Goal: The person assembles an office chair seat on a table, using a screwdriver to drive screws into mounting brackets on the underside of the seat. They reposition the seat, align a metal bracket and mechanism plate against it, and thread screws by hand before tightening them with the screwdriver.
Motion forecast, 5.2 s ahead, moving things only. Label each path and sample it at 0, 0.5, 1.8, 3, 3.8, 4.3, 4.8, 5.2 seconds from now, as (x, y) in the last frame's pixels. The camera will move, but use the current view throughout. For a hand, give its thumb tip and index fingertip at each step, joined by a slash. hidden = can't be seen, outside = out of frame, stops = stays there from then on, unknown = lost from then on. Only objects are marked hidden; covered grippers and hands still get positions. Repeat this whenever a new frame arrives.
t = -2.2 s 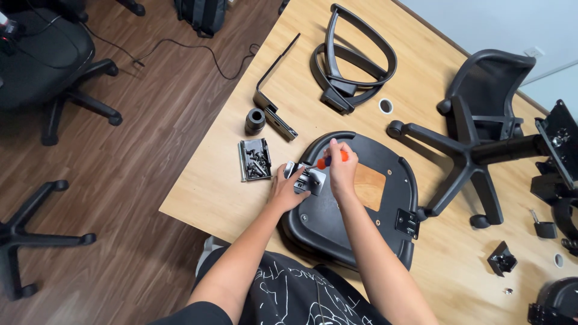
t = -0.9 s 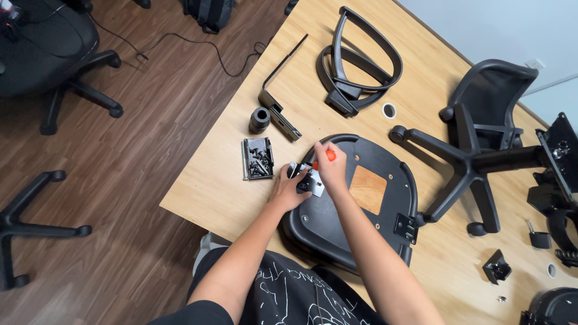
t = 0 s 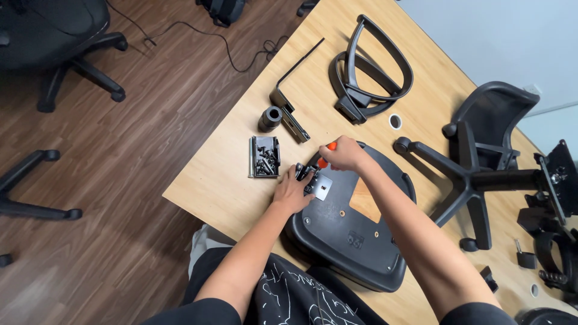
left hand: (313, 198)/(312, 172) (313, 197)/(312, 171) (312, 172)/(312, 169) (312, 172)/(308, 176) (310, 171)/(307, 173) (311, 174)/(307, 174) (317, 177)/(317, 164) (325, 168)/(323, 159)
right hand: (322, 149)/(332, 163) (321, 150)/(331, 162) (310, 156)/(322, 153) (315, 170)/(323, 164) (310, 151)/(320, 164) (311, 157)/(323, 157) (329, 171)/(318, 156) (323, 158)/(334, 153)

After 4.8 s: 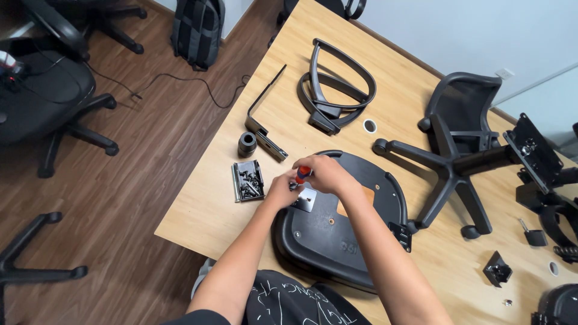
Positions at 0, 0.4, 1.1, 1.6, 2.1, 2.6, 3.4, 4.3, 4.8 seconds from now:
left hand: (303, 189)/(300, 177) (307, 178)/(304, 171) (310, 175)/(307, 166) (309, 178)/(305, 165) (308, 178)/(306, 164) (304, 176)/(305, 163) stops
right hand: (309, 180)/(296, 167) (300, 168)/(310, 162) (305, 164)/(310, 161) (308, 171)/(302, 162) (311, 170)/(299, 159) (305, 169)/(300, 158) (306, 171)/(300, 160) (296, 177)/(304, 165) (300, 178)/(306, 161)

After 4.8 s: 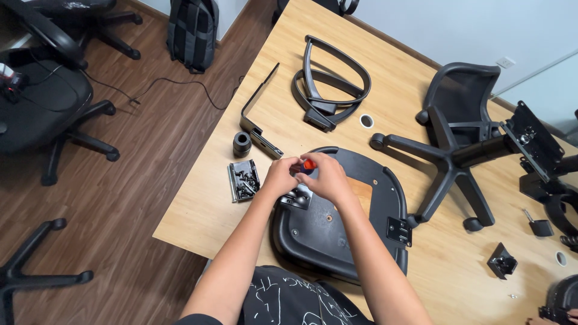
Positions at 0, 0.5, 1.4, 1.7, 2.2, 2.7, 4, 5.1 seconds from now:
orange and blue screwdriver: (304, 169) (305, 172) (335, 191) (339, 196) (341, 192) (319, 185) (304, 182) (293, 190)
small dark screw: hidden hidden (288, 187) (304, 185) (296, 176) (246, 180) hidden hidden
left hand: (303, 176)/(304, 164) (291, 184)/(296, 172) (292, 198)/(292, 181) (306, 194)/(307, 177) (294, 171)/(299, 171) (247, 182)/(242, 177) (287, 205)/(295, 188) (293, 197)/(295, 192)
right hand: (299, 177)/(303, 158) (304, 173)/(310, 156) (354, 195)/(360, 183) (362, 201)/(359, 194) (362, 198)/(356, 194) (342, 188)/(337, 186) (306, 180)/(315, 171) (292, 188)/(296, 177)

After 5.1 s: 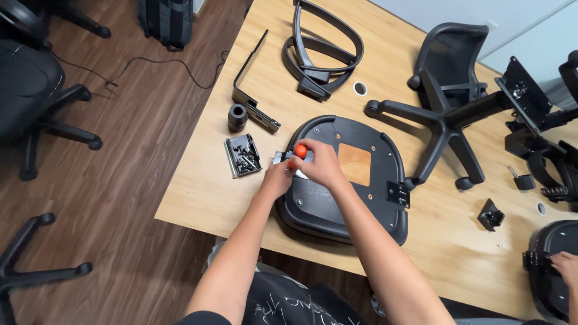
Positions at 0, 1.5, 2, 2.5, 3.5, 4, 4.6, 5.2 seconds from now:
orange and blue screwdriver: (295, 160) (298, 156) (303, 159) (303, 160) hidden hidden hidden (308, 150)
left hand: (292, 169)/(294, 164) (291, 169)/(294, 166) (290, 166)/(295, 160) (291, 168)/(297, 161) (316, 161)/(312, 157) (316, 158)/(313, 155) (317, 155)/(314, 155) (306, 180)/(294, 159)
right hand: (295, 157)/(298, 147) (294, 141)/(298, 152) (299, 157)/(312, 161) (302, 162)/(313, 163) (300, 150)/(312, 152) (300, 149)/(311, 150) (301, 150)/(313, 150) (302, 142)/(306, 140)

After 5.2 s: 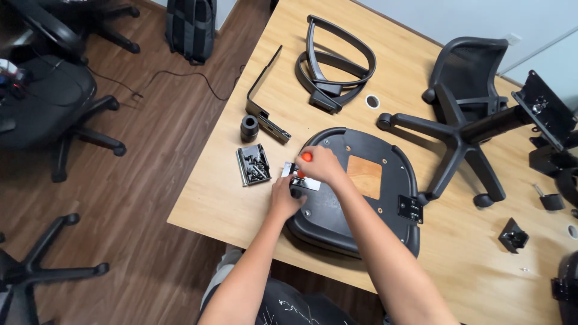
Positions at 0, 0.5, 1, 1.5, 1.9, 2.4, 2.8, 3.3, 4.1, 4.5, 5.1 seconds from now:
right hand: (297, 160)/(301, 158) (309, 154)/(311, 161) (308, 145)/(309, 161) (305, 146)/(306, 161) (303, 147)/(306, 162) (302, 147)/(305, 161) (302, 147)/(306, 161) (300, 147)/(305, 161) (300, 145)/(302, 155) (308, 149)/(305, 159) (281, 157)/(290, 173)

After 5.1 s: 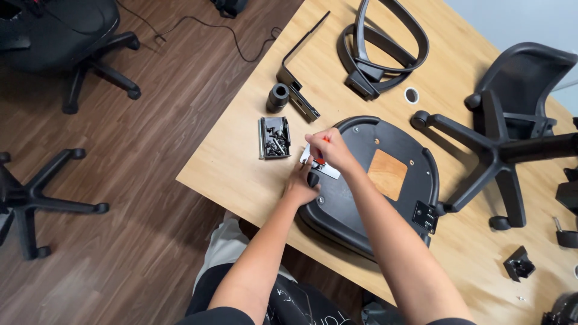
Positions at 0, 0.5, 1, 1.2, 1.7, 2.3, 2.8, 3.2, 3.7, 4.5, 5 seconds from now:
left hand: (320, 186)/(308, 154) (318, 186)/(308, 153) (320, 184)/(311, 152) (324, 169)/(323, 150) (329, 159)/(325, 148) (334, 155)/(328, 146) (328, 154)/(325, 141) (328, 155)/(326, 141) (327, 156)/(326, 143) (330, 157)/(324, 147) (327, 156)/(326, 142)
right hand: (308, 136)/(314, 155) (319, 147)/(333, 154) (333, 170)/(322, 159) (324, 152)/(324, 151) (322, 152)/(333, 146) (322, 148)/(336, 139) (320, 156)/(329, 134) (329, 154)/(322, 135) (329, 152)/(322, 137) (322, 147)/(329, 137) (321, 144)/(329, 135)

